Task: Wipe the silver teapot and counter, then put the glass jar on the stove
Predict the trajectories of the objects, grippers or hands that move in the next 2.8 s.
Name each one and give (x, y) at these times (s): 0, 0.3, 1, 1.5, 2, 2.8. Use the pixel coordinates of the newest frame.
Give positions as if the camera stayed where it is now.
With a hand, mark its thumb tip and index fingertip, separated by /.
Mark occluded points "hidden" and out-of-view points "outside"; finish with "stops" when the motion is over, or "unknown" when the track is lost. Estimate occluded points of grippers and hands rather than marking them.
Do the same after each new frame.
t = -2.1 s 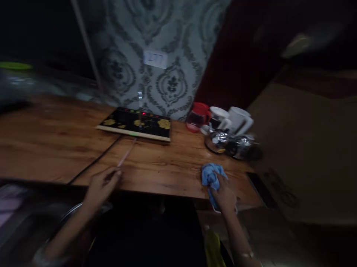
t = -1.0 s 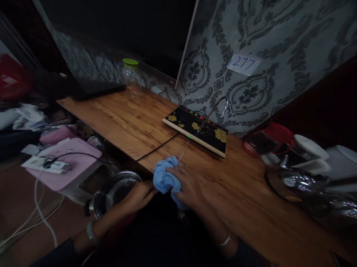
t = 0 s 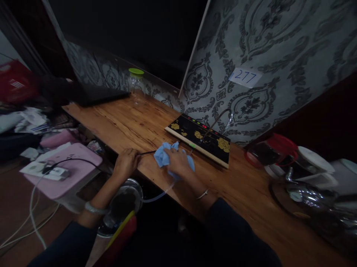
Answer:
blue cloth: (169, 156) (150, 170) (141, 153) (157, 142) (172, 154) (203, 178)
black power cord: (150, 153) (156, 151) (179, 153) stops
left hand: (139, 155)/(139, 157) (138, 156)/(140, 157) (149, 146)/(148, 140) (163, 151)/(165, 138) unknown
right hand: (168, 164)/(164, 150) (145, 185)/(136, 174) (159, 180)/(163, 151) (220, 190)/(216, 183) (222, 192)/(216, 185) (223, 190)/(218, 183)

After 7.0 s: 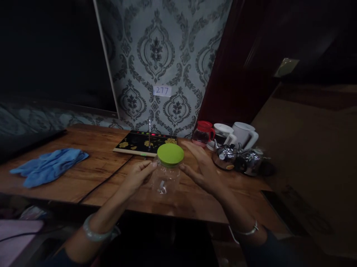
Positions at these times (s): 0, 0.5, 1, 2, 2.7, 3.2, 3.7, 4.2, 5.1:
clear glass jar with handle: (167, 179) (169, 181) (169, 183) (173, 179) (175, 180) (177, 179) (178, 178) (179, 179) (173, 181)
green jar lid: (171, 154) (173, 159) (171, 162) (178, 157) (206, 152) (206, 176) (210, 179) (217, 183) (90, 166)
left hand: (159, 163)/(148, 174) (167, 166)/(158, 177) (166, 169)/(159, 180) (169, 171)/(160, 178) (167, 171)/(161, 178) (166, 171)/(162, 179) (167, 171)/(162, 179) (162, 182)/(160, 175) (88, 164)/(88, 169)
right hand: (179, 165)/(179, 143) (163, 166)/(166, 147) (161, 166)/(166, 153) (172, 164)/(166, 152) (219, 148)/(207, 141) (215, 169)/(211, 170) unknown

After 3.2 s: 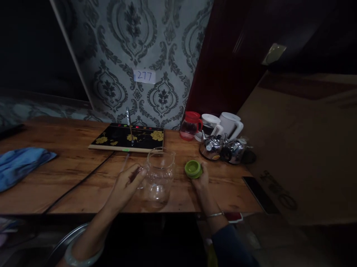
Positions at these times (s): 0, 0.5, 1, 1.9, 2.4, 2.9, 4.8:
clear glass jar with handle: (160, 178) (161, 176) (161, 180) (156, 180) (159, 177) (147, 174) (135, 157)
green jar lid: (193, 169) (196, 172) (202, 178) (52, 170) (50, 173) (52, 174) (46, 173)
left hand: (147, 170)/(143, 179) (148, 170)/(143, 179) (140, 186)/(138, 177) (47, 169)/(50, 173) (41, 167)/(41, 176) (40, 174)/(42, 178) unknown

